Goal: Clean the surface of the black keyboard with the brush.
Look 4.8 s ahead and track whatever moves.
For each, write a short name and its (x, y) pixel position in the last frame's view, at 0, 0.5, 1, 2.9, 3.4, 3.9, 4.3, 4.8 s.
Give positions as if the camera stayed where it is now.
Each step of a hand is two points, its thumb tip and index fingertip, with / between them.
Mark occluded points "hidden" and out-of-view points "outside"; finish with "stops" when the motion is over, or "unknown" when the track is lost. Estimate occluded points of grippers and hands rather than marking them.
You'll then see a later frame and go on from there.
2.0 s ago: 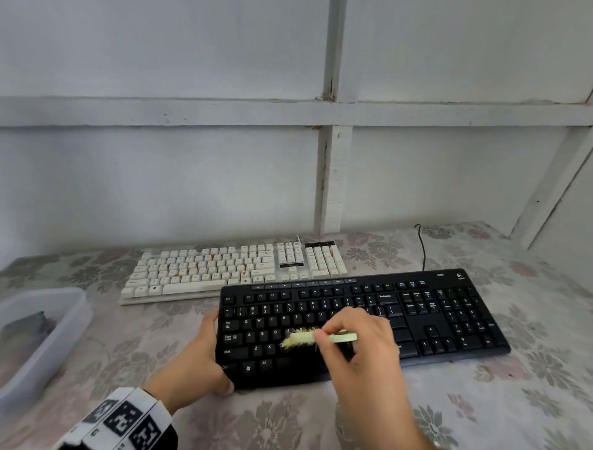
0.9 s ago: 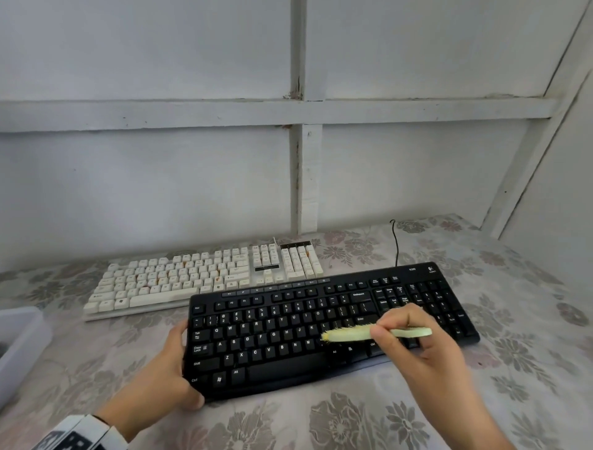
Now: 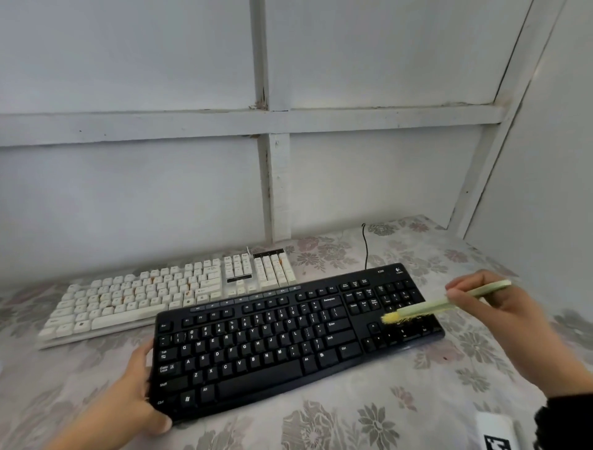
green hand brush with yellow bristles: (426, 308) (432, 297) (165, 391) hidden hidden hidden (196, 412) (257, 388)
black keyboard: (298, 341) (300, 338) (307, 333) hidden hidden hidden (305, 334) (305, 333)
left hand: (161, 441)/(172, 339) (165, 440)/(171, 337) (168, 423)/(164, 336) unknown
right hand: (450, 290)/(454, 299) (456, 288)/(457, 291) (167, 376)/(186, 370) unknown

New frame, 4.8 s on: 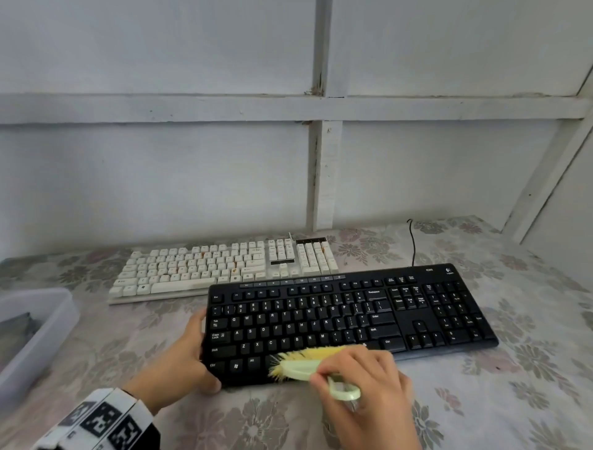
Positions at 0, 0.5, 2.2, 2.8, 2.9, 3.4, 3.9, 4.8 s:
green hand brush with yellow bristles: (308, 366) (359, 365) (505, 345) (513, 343) (515, 342) (524, 339) (504, 345) (126, 297)
black keyboard: (348, 321) (344, 325) (332, 329) (329, 331) (328, 331) (325, 333) (322, 331) (380, 318)
right hand: (306, 387)/(317, 377) (363, 382)/(371, 382) (539, 356)/(539, 350) unknown

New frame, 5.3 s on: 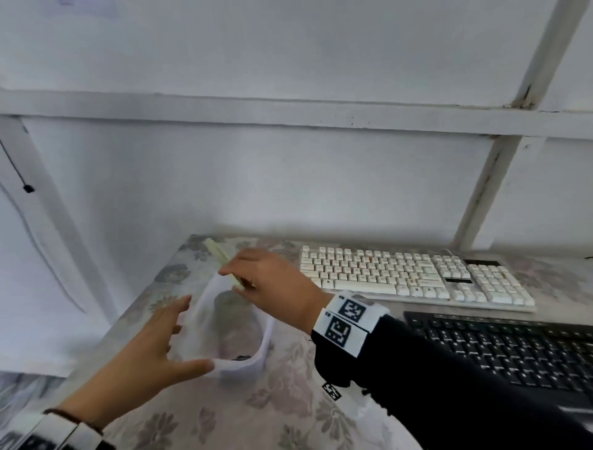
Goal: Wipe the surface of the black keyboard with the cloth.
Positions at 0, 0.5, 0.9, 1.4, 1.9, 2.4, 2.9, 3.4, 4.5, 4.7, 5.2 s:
green hand brush with yellow bristles: (221, 258) (201, 297) (209, 295) (200, 288) (212, 287) (229, 296) (230, 303) (261, 316) (337, 307) stops
rolled gray cloth: (235, 325) (235, 325) (235, 325) (240, 338) (262, 303) (287, 287) (284, 311) (430, 282) (539, 345) (512, 324) (465, 336)
black keyboard: (533, 357) (533, 357) (533, 357) (533, 357) (533, 357) (533, 357) (533, 357) (533, 357) (504, 371) (508, 375) (512, 378)
left hand: (216, 371)/(197, 293) (200, 340)/(189, 267) (193, 299)/(199, 285) (188, 298)/(193, 276) (195, 301)/(198, 277) (200, 306)/(211, 281) (195, 310)/(206, 285) (250, 298)/(241, 273) (483, 406)/(442, 326) (471, 406)/(442, 332) (461, 398)/(429, 330)
right hand: (241, 283)/(223, 271) (230, 331)/(210, 327) (243, 306)/(247, 287) (242, 306)/(248, 274) (266, 269)/(266, 248) (297, 284)/(297, 279) (290, 306)/(286, 297) (426, 275)/(417, 270) (484, 322)/(506, 320) (457, 301)/(464, 308) (431, 311)/(419, 310)

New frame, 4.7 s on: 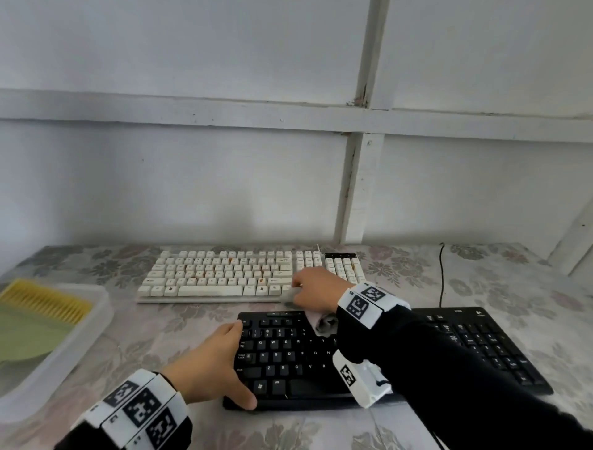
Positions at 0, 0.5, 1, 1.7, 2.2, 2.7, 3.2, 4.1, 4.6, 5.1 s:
rolled gray cloth: (317, 317) (286, 333) (325, 330) (470, 339) (443, 323) (508, 337) (310, 331) (403, 349) (362, 331) (312, 348)
left hand: (259, 406)/(261, 332) (257, 399)/(256, 330) (259, 407)/(254, 333) (260, 411)/(255, 333) (267, 410)/(254, 342) (272, 412)/(258, 348) (267, 412)/(266, 333) (250, 423)/(266, 348) (257, 414)/(261, 342) (255, 415)/(261, 335)
right hand: (285, 298)/(297, 304) (268, 309)/(264, 309) (301, 309)/(298, 308) (447, 320)/(427, 310) (407, 304)/(411, 311) (492, 313)/(482, 314) (279, 309)/(286, 324) (368, 320)/(378, 332) (325, 307)/(335, 316) (301, 323)/(304, 334)

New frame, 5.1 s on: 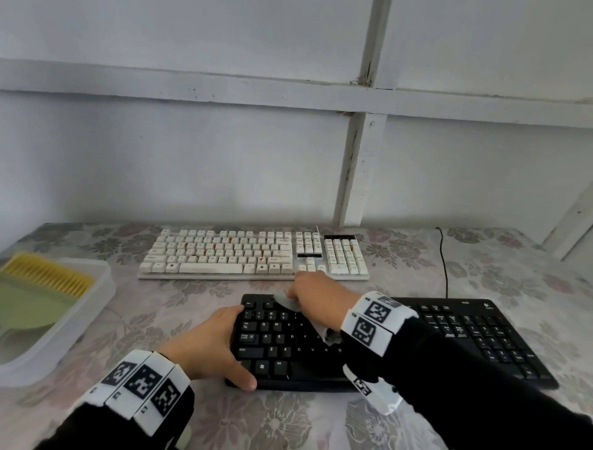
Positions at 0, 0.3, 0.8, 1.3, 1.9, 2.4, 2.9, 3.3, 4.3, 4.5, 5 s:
rolled gray cloth: (310, 322) (380, 324) (431, 314) (286, 324) (451, 329) (470, 308) (273, 328) (298, 319) (274, 334) (316, 331) (350, 312)
right hand: (300, 298)/(303, 309) (352, 295)/(357, 308) (397, 284)/(421, 302) (283, 298)/(282, 311) (418, 295)/(435, 309) (435, 278)/(459, 294) (258, 296)/(259, 303) (311, 305)/(300, 314) (261, 303)/(268, 318) (299, 307)/(308, 319) (320, 293)/(331, 297)

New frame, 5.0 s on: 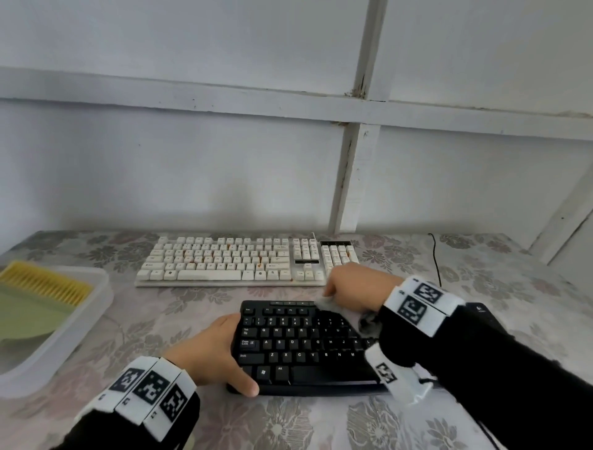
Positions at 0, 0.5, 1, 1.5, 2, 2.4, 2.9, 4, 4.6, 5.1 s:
rolled gray cloth: (348, 316) (287, 333) (368, 334) (420, 341) (451, 340) (508, 334) (389, 338) (422, 341) (436, 331) (274, 355)
left hand: (257, 387)/(266, 322) (257, 387)/(268, 320) (257, 388)/(263, 319) (258, 396)/(263, 318) (258, 398)/(264, 319) (256, 398)/(263, 320) (254, 401)/(266, 323) (258, 400)/(266, 321) (251, 387)/(249, 311) (243, 384)/(261, 325)
right hand: (319, 298)/(330, 303) (288, 311)/(284, 319) (356, 308)/(363, 320) (403, 313)/(399, 314) (425, 305)/(418, 309) (480, 305)/(501, 319) (383, 308)/(372, 322) (406, 313)/(399, 317) (409, 296)/(396, 293) (271, 325)/(265, 339)

